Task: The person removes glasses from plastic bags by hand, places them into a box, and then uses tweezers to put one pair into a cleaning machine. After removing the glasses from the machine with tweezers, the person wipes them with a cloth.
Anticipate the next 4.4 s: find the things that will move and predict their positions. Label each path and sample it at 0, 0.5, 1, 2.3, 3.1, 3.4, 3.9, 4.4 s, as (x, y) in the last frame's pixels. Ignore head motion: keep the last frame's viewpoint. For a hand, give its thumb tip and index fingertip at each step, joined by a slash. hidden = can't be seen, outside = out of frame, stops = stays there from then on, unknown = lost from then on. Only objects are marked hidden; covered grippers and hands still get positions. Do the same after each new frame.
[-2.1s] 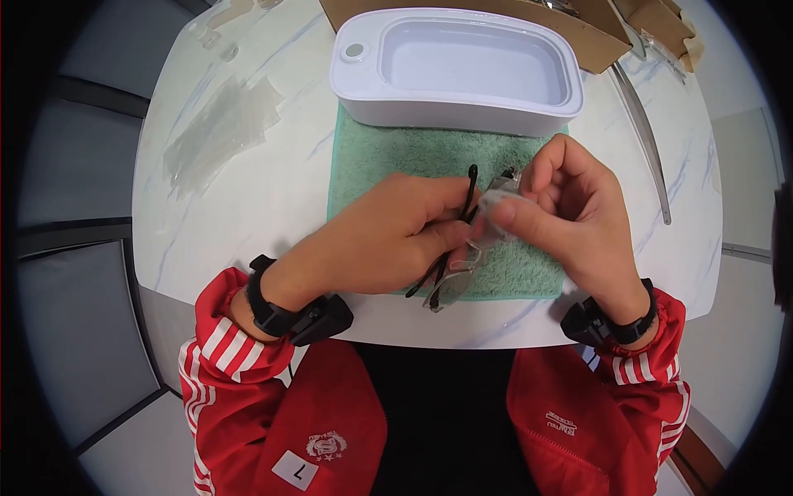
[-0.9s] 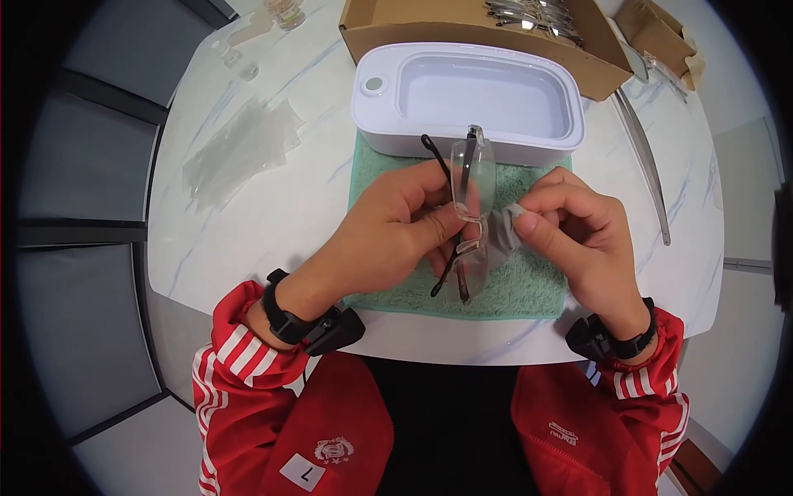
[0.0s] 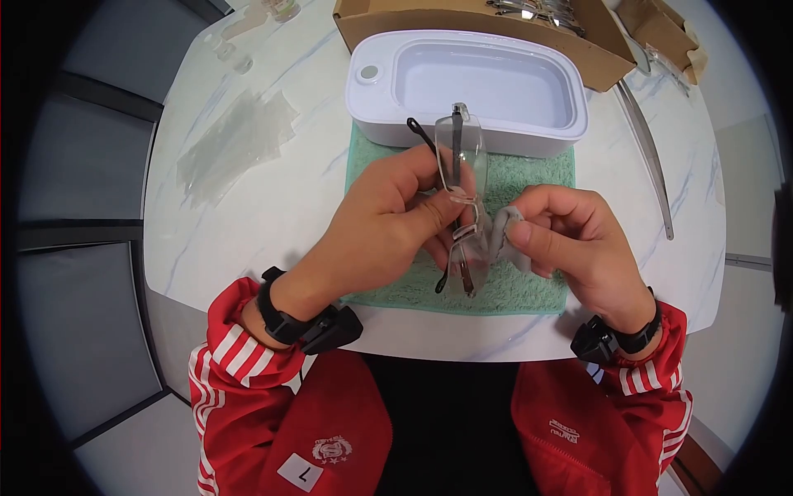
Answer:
clear-lens glasses with black temples: (462, 206) (478, 211) (469, 195) (463, 200) (459, 201) (458, 200) (453, 187) (465, 210)
small grey lens cloth: (502, 237) (498, 249) (493, 234) (475, 250) (489, 238) (489, 237) (488, 235) (474, 249)
left hand: (461, 197)/(470, 193) (474, 202)/(481, 197) (465, 180)/(472, 175) (461, 185)/(467, 180) (449, 178)/(462, 180) (453, 186)/(460, 179) (447, 168)/(454, 166) (466, 200)/(472, 194)
right hand: (516, 231)/(508, 231) (512, 233)/(492, 234) (522, 221)/(518, 214) (515, 269)/(530, 239) (518, 251)/(528, 226) (520, 225)/(509, 198) (521, 216)/(523, 210) (522, 252)/(536, 236)

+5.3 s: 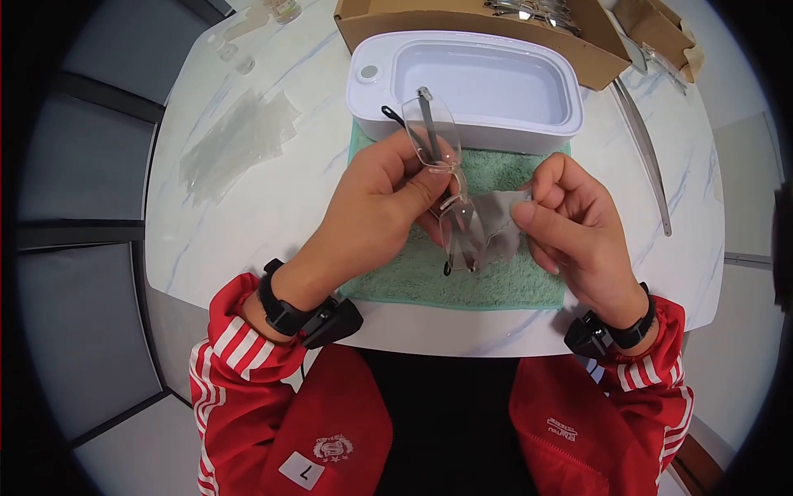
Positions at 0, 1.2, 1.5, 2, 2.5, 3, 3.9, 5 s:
clear-lens glasses with black temples: (450, 184) (460, 181) (470, 189) (474, 209) (476, 209) (475, 210) (462, 189) (462, 197)
small grey lens cloth: (493, 223) (495, 226) (486, 238) (476, 255) (477, 255) (483, 246) (508, 219) (476, 245)
left hand: (445, 166)/(454, 162) (452, 166)/(460, 166) (461, 175)/(467, 176) (464, 201)/(471, 200) (464, 201)/(472, 198) (466, 201)/(474, 198) (457, 178)/(466, 172) (458, 181)/(469, 177)
right hand: (521, 210)/(543, 203) (525, 245)/(517, 201) (498, 249)/(498, 232) (479, 273)/(514, 244) (476, 275)/(516, 241) (478, 258)/(517, 226) (518, 210)/(507, 194) (513, 247)/(518, 220)

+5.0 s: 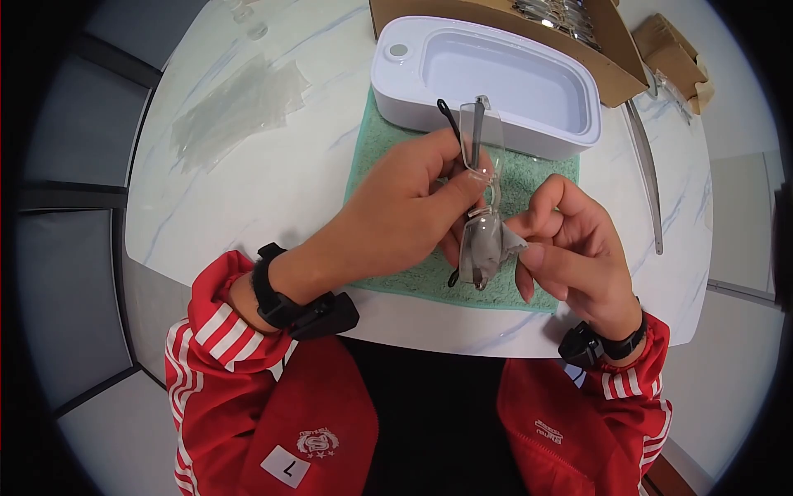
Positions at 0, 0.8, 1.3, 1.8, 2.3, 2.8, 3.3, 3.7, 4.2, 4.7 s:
clear-lens glasses with black temples: (482, 195) (492, 182) (489, 185) (495, 179) (494, 170) (487, 186) (489, 198) (488, 170) (488, 172) (489, 194)
small grey lens cloth: (493, 246) (494, 244) (499, 235) (497, 235) (504, 227) (509, 228) (483, 243) (500, 232) (507, 227) (486, 244)
left hand: (482, 177)/(490, 175) (482, 165)/(489, 171) (479, 168)/(487, 168) (481, 163)/(487, 168) (479, 154)/(484, 163) (480, 169)/(488, 169) (481, 183)/(486, 181) (471, 154)/(481, 157) (471, 152)/(481, 154) (481, 179)/(484, 175)
right hand: (530, 252)/(539, 225) (541, 248)/(553, 245) (564, 225)/(567, 230) (560, 246)/(564, 246) (547, 232)/(556, 232) (556, 218)/(567, 224) (564, 238)/(563, 240) (572, 244)/(563, 236) (573, 224)/(568, 231) (566, 245)/(554, 240)

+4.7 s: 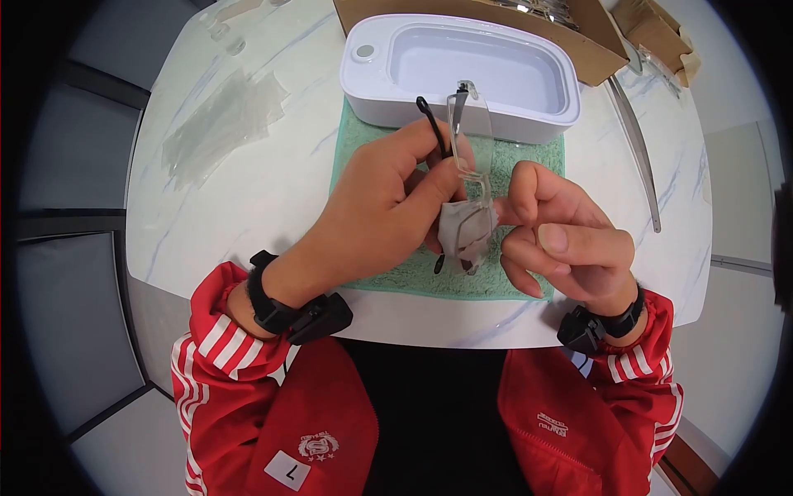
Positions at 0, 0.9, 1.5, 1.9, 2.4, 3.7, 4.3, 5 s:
clear-lens glasses with black temples: (470, 181) (446, 144) (471, 171) (492, 209) (501, 210) (498, 205) (502, 203) (496, 215)
small grey lens cloth: (467, 231) (522, 200) (518, 191) (510, 187) (526, 179) (525, 183) (518, 178) (500, 178)
left hand: (460, 167)/(464, 163) (435, 124)/(449, 129) (456, 149)/(465, 150) (485, 201)/(489, 190) (490, 222)/(486, 208) (487, 197)/(480, 205) (486, 203)/(483, 197) (480, 212)/(485, 200)
right hand: (548, 225)/(538, 221) (555, 193)/(563, 178) (559, 177)/(560, 182) (515, 219)/(509, 214) (518, 213)/(506, 213) (516, 204)/(500, 207) (523, 218)/(526, 216) (516, 233)/(517, 213)

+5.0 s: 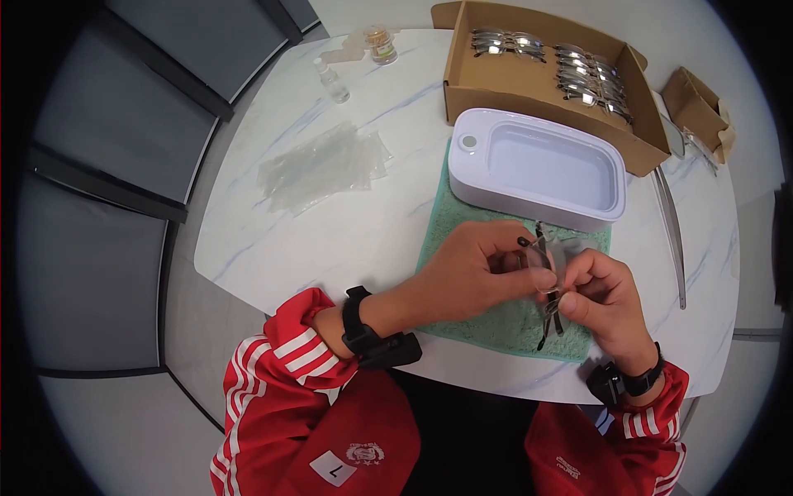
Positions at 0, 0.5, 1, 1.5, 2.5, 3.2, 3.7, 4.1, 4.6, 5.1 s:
clear-lens glasses with black temples: (550, 285) (549, 286) (562, 279) (572, 271) (573, 261) (563, 266) (562, 270) (556, 292) (557, 301) (551, 264)
small grey lens cloth: (556, 258) (574, 262) (561, 272) (553, 289) (549, 277) (549, 270) (551, 269) (554, 258) (575, 247) (575, 247)
clear plastic bag: hidden hidden hidden (318, 160) (498, 247) (493, 249) (502, 253) (524, 295) (545, 308) (532, 279)
left hand: (539, 282)/(543, 274) (541, 281)/(536, 272) (417, 186)/(424, 153) (319, 136)/(312, 126) (507, 241)/(507, 240) (507, 252)/(503, 240) (516, 262)/(513, 242) (528, 300)/(533, 284) (550, 319)/(556, 300) (544, 252)/(552, 243)
right hand: (562, 299)/(565, 285) (555, 309)/(539, 283) (567, 300)/(556, 279) (577, 291)/(563, 271) (582, 281)/(573, 258) (565, 291)/(567, 263) (561, 293)/(564, 260) (575, 292)/(562, 255) (613, 276)/(568, 224) (614, 258)/(602, 222)

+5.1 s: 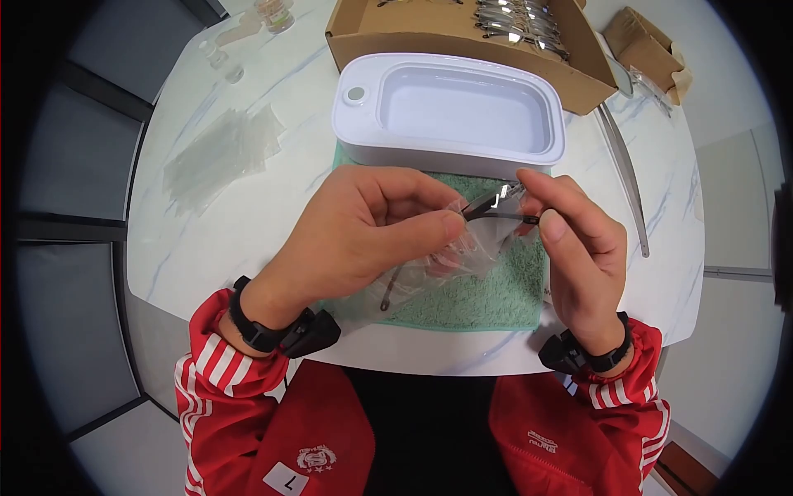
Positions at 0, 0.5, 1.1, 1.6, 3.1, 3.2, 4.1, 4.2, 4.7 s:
clear-lens glasses with black temples: (458, 238) (427, 257) (416, 271) (408, 283) (479, 174) (478, 175) (493, 170) (493, 168) (488, 158)
clear plastic bag: (436, 260) (425, 263) (417, 275) (409, 287) (478, 177) (479, 178) (493, 170) (493, 168) (488, 158)
left hand: (446, 224)/(460, 209) (451, 213)/(462, 204) (452, 233)/(460, 222) (461, 250)/(464, 242) (394, 155)/(420, 143) (386, 151)/(416, 138) (394, 169)/(417, 128) (395, 171)/(417, 126) (386, 157)/(410, 149)
right hand: (549, 223)/(527, 176) (504, 260)/(489, 196) (479, 277)/(485, 249) (478, 269)/(485, 264) (576, 183)/(546, 191) (577, 182)/(547, 191) (589, 175)/(557, 178) (589, 174)/(555, 176) (587, 174)/(552, 164)

